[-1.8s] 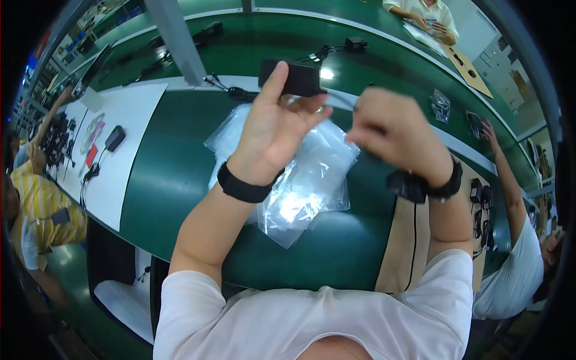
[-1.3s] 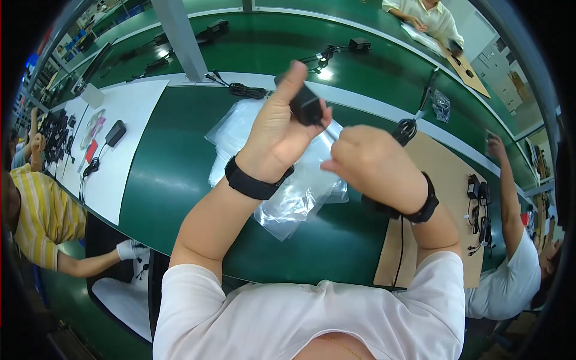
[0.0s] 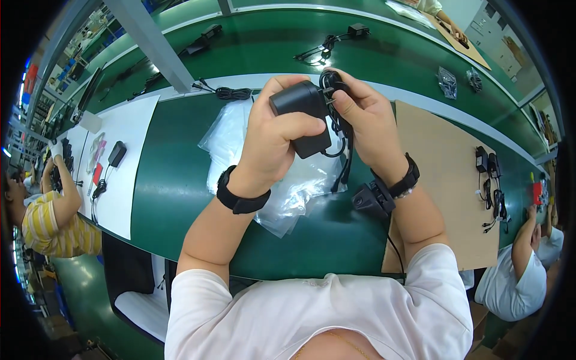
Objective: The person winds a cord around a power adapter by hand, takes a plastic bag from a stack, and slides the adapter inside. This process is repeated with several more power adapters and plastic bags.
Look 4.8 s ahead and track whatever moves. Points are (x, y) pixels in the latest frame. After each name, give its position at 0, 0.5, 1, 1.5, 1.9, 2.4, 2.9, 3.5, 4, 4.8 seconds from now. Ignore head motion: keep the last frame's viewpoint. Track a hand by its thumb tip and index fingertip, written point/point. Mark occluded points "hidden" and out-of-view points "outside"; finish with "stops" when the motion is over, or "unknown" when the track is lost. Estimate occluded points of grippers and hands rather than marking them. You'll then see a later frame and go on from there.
black power adapter with cord: (303, 115) (297, 111) (284, 100) (297, 124) (291, 106) (385, 88) (448, 97) (312, 119) (379, 106) (353, 179)
clear plastic bag: hidden hidden hidden hidden hidden (299, 190) (278, 175) (286, 179) (322, 183) (337, 189)
left hand: (319, 122)/(307, 82) (318, 116)/(296, 82) (315, 108)/(285, 73) (326, 130)/(299, 87) (318, 106)/(290, 69) (327, 171)/(303, 122) (282, 189)/(276, 192) (305, 178)/(270, 184) (338, 139)/(320, 146) (360, 135)/(349, 140)
right hand: (334, 94)/(327, 72) (331, 120)/(319, 83) (321, 130)/(326, 69) (335, 99)/(316, 88) (349, 99)/(323, 85) (405, 66)/(391, 63) (472, 75)/(449, 56) (345, 116)/(322, 114) (390, 122)/(383, 104) (365, 185)/(358, 161)

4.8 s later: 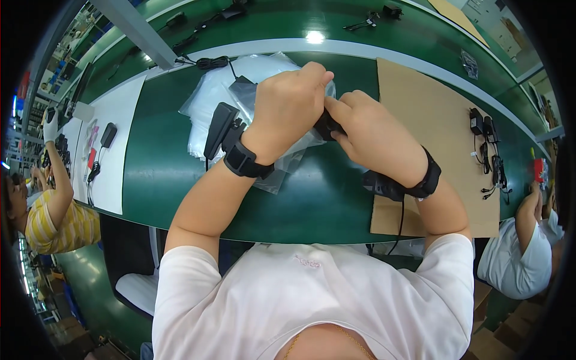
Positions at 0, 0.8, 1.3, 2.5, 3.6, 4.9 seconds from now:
black power adapter with cord: (328, 124) (366, 19) outside (227, 11) (244, 8) (253, 28)
clear plastic bag: (301, 126) (354, 3) outside (264, 23) (283, 4) (261, 25)
left hand: (327, 77)/(316, 82) (371, 66)/(363, 60) (361, 62)/(332, 37) (296, 43)/(298, 32) (292, 52)/(284, 24) (272, 34)/(275, 39)
right hand: (342, 131)/(330, 105) (379, 45)/(367, 40) (357, 36)/(367, 8) (293, 65)/(301, 33) (327, 31)/(308, 28) (324, 37)/(309, 38)

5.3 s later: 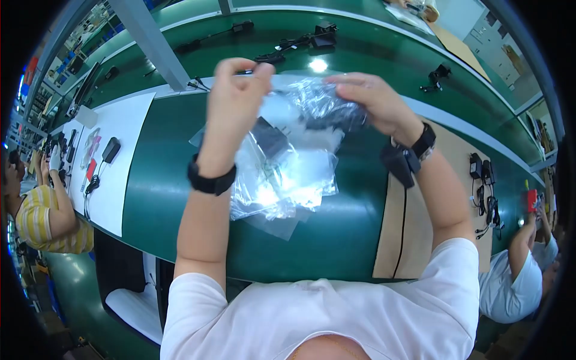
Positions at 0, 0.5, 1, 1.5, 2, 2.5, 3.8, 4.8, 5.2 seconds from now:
black power adapter with cord: (328, 108) (478, 131) stops
clear plastic bag: (322, 103) (478, 131) stops
black power adapter with cord: (323, 41) (323, 41) (322, 31) (219, 62) (288, 98) (293, 99) (283, 99) (411, 120) hidden
left hand: (267, 65)/(258, 72) (101, 86)/(120, 69) (173, 50)/(192, 47) (205, 49)/(233, 46) (312, 83)/(301, 77) (316, 83)/(303, 75) (317, 94)/(292, 83) (321, 183)/(329, 145) (316, 187)/(307, 170)
right hand: (344, 85)/(331, 80) (344, 46)/(349, 37) (323, 13)/(324, 15) (368, 166)/(328, 87) (341, 87)/(341, 66) (329, 101)/(341, 67) (320, 103)/(303, 100) (436, 60)/(416, 69) (446, 65)/(425, 71)

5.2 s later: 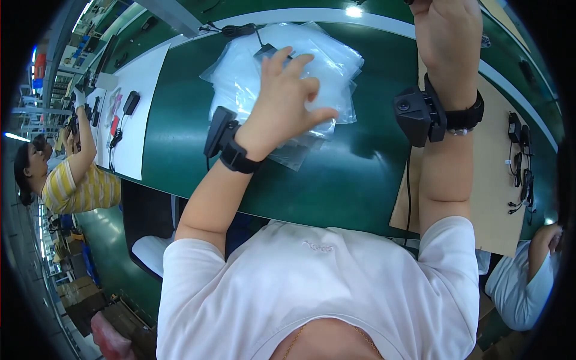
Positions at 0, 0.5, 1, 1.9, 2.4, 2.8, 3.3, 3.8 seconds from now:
black power adapter with cord: hidden hidden hidden outside (349, 40) (353, 56) (381, 87) outside
clear plastic bag: (288, 90) (284, 126) (287, 94) (272, 100) (291, 107) (303, 95) (319, 104) outside
left hand: (324, 113)/(313, 93) (312, 129)/(309, 111) (319, 108)/(308, 107) (274, 111)/(257, 118) (360, 110)/(323, 113) (311, 38)/(306, 45) (385, 44)/(371, 38) (412, 65)/(408, 60)

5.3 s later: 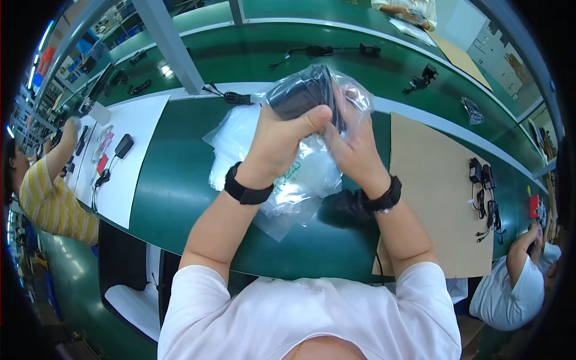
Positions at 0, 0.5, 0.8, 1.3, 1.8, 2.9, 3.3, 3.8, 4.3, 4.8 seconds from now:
black power adapter with cord: (301, 97) (275, 93) (258, 88) (307, 102) (316, 120) (388, 75) (389, 75) (391, 76) stops
clear plastic bag: (320, 101) (304, 87) (297, 77) (333, 89) (329, 97) (386, 75) (387, 75) (390, 76) (395, 77) (395, 77)
black power adapter with cord: (369, 49) (369, 49) (369, 49) (369, 49) (369, 49) (369, 49) (369, 49) (300, 36) (168, 96) (200, 76)
left hand: (329, 111)/(327, 88) (301, 96)/(298, 80) (281, 89)/(283, 76) (332, 117)/(326, 92) (309, 102)/(308, 107) (213, 59)/(220, 62) (121, 96)/(158, 72) (222, 61)/(244, 61) (198, 60)/(206, 67) (216, 68)/(224, 52)
right hand: (324, 122)/(333, 82) (342, 111)/(364, 61) (425, 81)/(431, 58) (346, 95)/(329, 99) (331, 105)/(323, 106) (384, 77)/(381, 69) (350, 50)/(356, 42) (353, 17)/(356, 19) (368, 123)/(354, 90) (364, 97)/(342, 105)

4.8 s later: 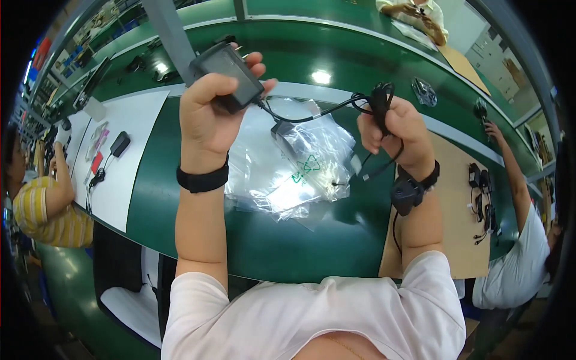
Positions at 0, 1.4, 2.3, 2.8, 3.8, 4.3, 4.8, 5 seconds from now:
black power adapter with cord: (227, 76) (314, 118) (297, 109) (304, 112) (312, 122) (318, 136) (380, 116) (442, 107)
left hand: (232, 67)/(239, 50) (329, 108)/(318, 88) (316, 106)/(302, 77) (327, 123)/(315, 87) (323, 122)/(318, 91) (291, 79)/(301, 84) (280, 79)/(284, 73) (344, 182)/(339, 154)
right hand: (386, 108)/(361, 114) (337, 123)/(342, 91) (334, 118)/(322, 102) (346, 114)/(318, 95) (314, 154)/(326, 100) (327, 156)/(327, 99) (401, 92)/(383, 73) (460, 78)/(445, 65)

